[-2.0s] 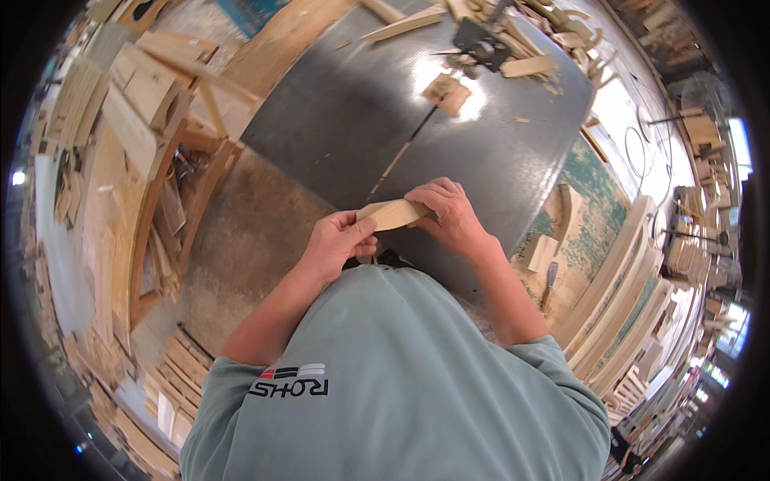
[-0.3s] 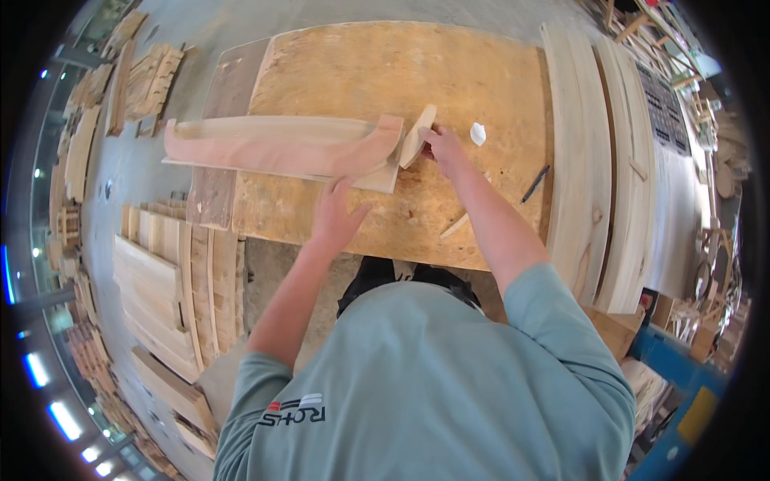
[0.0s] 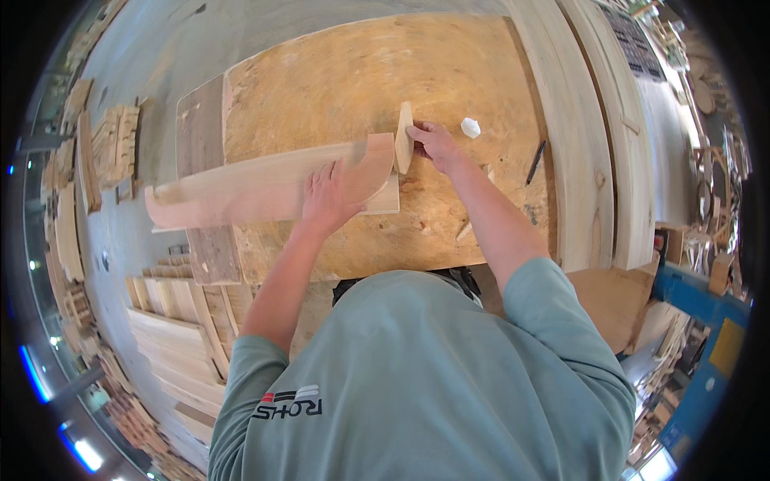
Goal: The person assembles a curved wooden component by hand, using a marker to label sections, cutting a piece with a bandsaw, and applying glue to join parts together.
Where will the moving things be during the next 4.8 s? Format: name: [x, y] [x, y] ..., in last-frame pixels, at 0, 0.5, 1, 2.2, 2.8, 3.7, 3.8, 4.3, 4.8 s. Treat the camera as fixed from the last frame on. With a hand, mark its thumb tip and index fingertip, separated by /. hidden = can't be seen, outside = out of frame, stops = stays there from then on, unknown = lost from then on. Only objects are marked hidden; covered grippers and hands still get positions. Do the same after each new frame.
small curved wooden block: [404, 137] [395, 146] [390, 142] [386, 146] [387, 142] [384, 142] stops
left hand: [359, 203]/[338, 158] [358, 211]/[347, 169] [354, 208]/[343, 168] [353, 207]/[342, 166] [352, 207]/[341, 165] [354, 206]/[342, 166] [354, 207]/[342, 166] [377, 194]/[356, 144] [375, 194]/[358, 147]
right hand: [408, 125]/[405, 125] [397, 134]/[395, 135] [392, 131]/[391, 133] [386, 132]/[382, 136] [388, 127]/[385, 131] [388, 149]/[385, 148] [388, 149]/[385, 149] [370, 121]/[377, 132] [371, 125]/[376, 134]

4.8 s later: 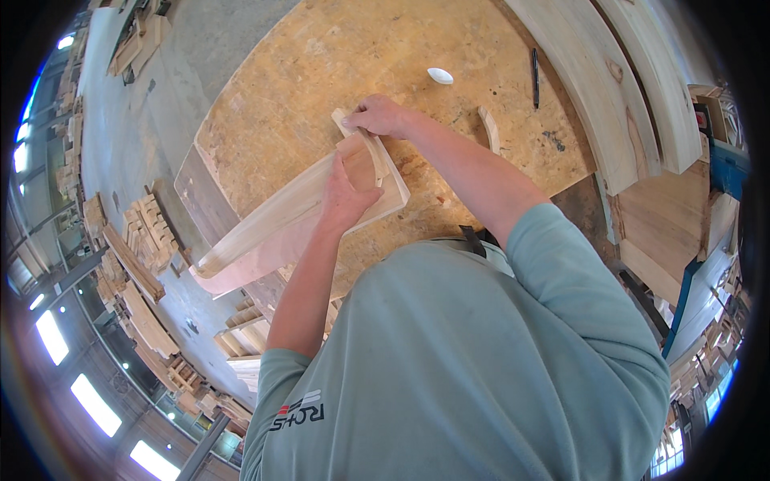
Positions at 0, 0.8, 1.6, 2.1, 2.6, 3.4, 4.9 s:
small curved wooden block: [366, 138] [367, 140] [369, 138] [371, 136] [372, 137] [371, 135] [418, 122]
left hand: [380, 191]/[341, 151] [362, 155]/[361, 149] [366, 151]/[363, 150] [365, 149]/[363, 148] [367, 150]/[364, 148] [366, 150]/[364, 146] [355, 149]/[353, 147]
right hand: [342, 124]/[355, 126] [347, 125]/[355, 126] [351, 122]/[361, 126] [351, 118]/[360, 124] [353, 116]/[363, 126] [351, 122]/[363, 125] [425, 104]/[428, 95]

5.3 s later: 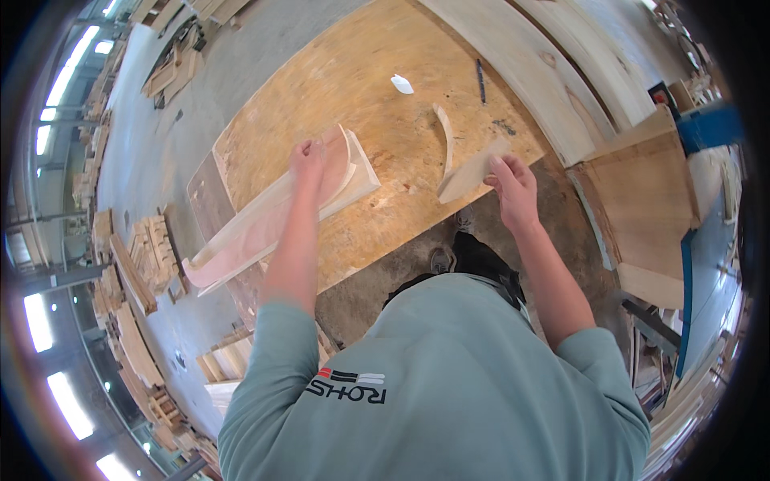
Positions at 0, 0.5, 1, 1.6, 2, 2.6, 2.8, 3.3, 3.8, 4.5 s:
small curved wooden block: [472, 172] [504, 265] [560, 292] [655, 301] [674, 282] [605, 237] [535, 220] [370, 137] [363, 141] [374, 145]
left hand: [320, 138]/[315, 141] [482, 256]/[503, 265] [560, 297]/[561, 283] [652, 312]/[651, 289] [675, 288]/[671, 280] [593, 274]/[590, 272] [537, 258]/[530, 254] [418, 298]/[419, 295] [403, 271]/[408, 269] [384, 266]/[393, 261]
right hand: [494, 161]/[493, 155] [505, 292]/[526, 276] [554, 331]/[578, 313] [631, 335]/[657, 322] [668, 313]/[677, 299] [625, 210]/[613, 197] [541, 193]/[528, 176] [360, 115]/[362, 113] [350, 119]/[351, 121] [359, 126]/[357, 126]

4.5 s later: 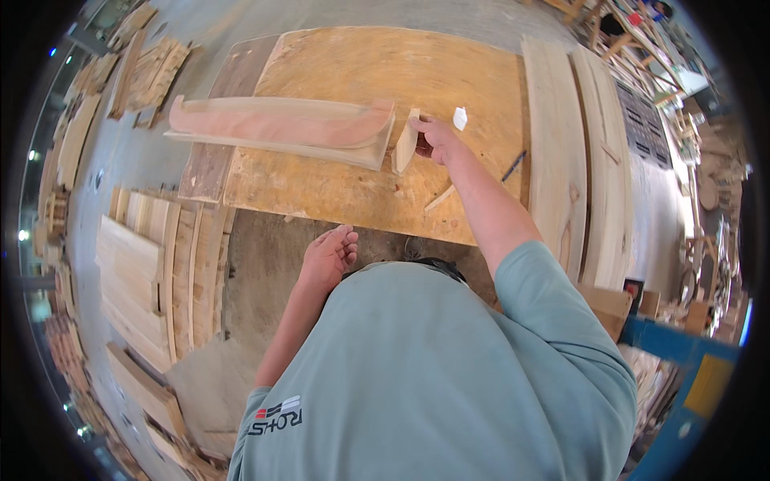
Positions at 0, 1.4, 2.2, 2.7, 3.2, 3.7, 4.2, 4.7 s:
small curved wooden block: [407, 141] [477, 308] [525, 419] [536, 445] [557, 445] [571, 444] stops
left hand: [341, 227]/[349, 229] [452, 331]/[451, 334] [526, 406]/[545, 393] [552, 437]/[557, 435] [553, 447]/[564, 433] [567, 443]/[572, 435] stops
right hand: [411, 118]/[408, 117] [495, 285]/[491, 277] [508, 435]/[525, 436] [516, 450]/[538, 452] [554, 448]/[551, 448] [565, 450]/[568, 444] stops

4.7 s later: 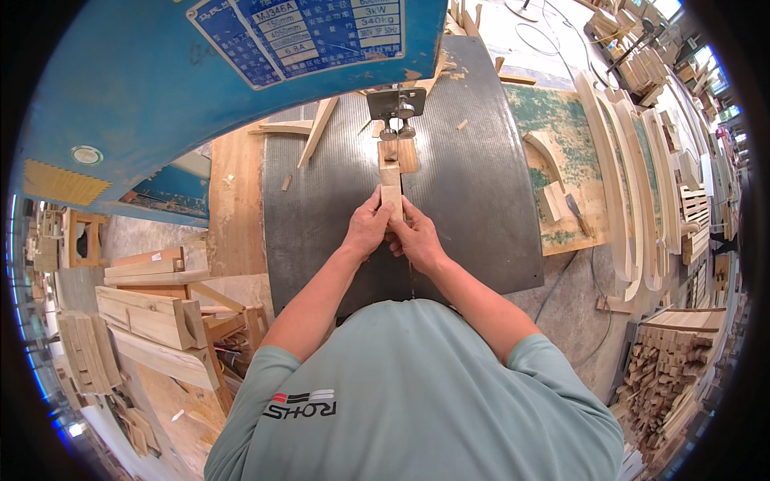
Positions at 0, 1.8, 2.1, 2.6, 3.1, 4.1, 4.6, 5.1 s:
small curved wooden block: [391, 191] [390, 178] [391, 176] [390, 175] [390, 177] [392, 162] [303, 278] [261, 424]
left hand: [388, 204]/[385, 187] [389, 195]/[382, 181] [389, 194]/[386, 179] [390, 189]/[386, 175] [388, 192]/[386, 177] [391, 172]/[393, 165] [287, 291]/[267, 271] [266, 435]/[247, 428]
right hand: [391, 214]/[393, 195] [391, 202]/[384, 210] [391, 199]/[385, 209] [391, 196]/[385, 206] [392, 198]/[386, 211] [391, 180]/[386, 190] [337, 301]/[327, 271] [265, 417]/[259, 411]

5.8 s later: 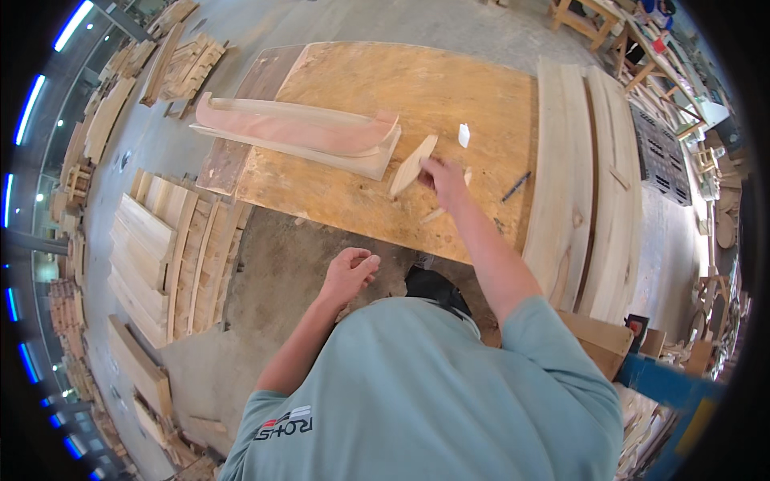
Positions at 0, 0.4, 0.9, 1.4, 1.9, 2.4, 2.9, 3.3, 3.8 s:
small curved wooden block: [413, 165] [406, 140] [395, 138] [392, 136] [386, 134] [382, 135] [388, 137] stops
left hand: [374, 256]/[371, 255] [359, 203]/[345, 189] [351, 167]/[354, 136] [350, 167]/[356, 135] [371, 137]/[372, 136] stops
right hand: [423, 159]/[419, 161] [412, 131]/[409, 135] [399, 130]/[398, 135] [395, 129]/[394, 135] [389, 118]/[391, 127] [384, 120]/[387, 128] [392, 121]/[393, 129] stops

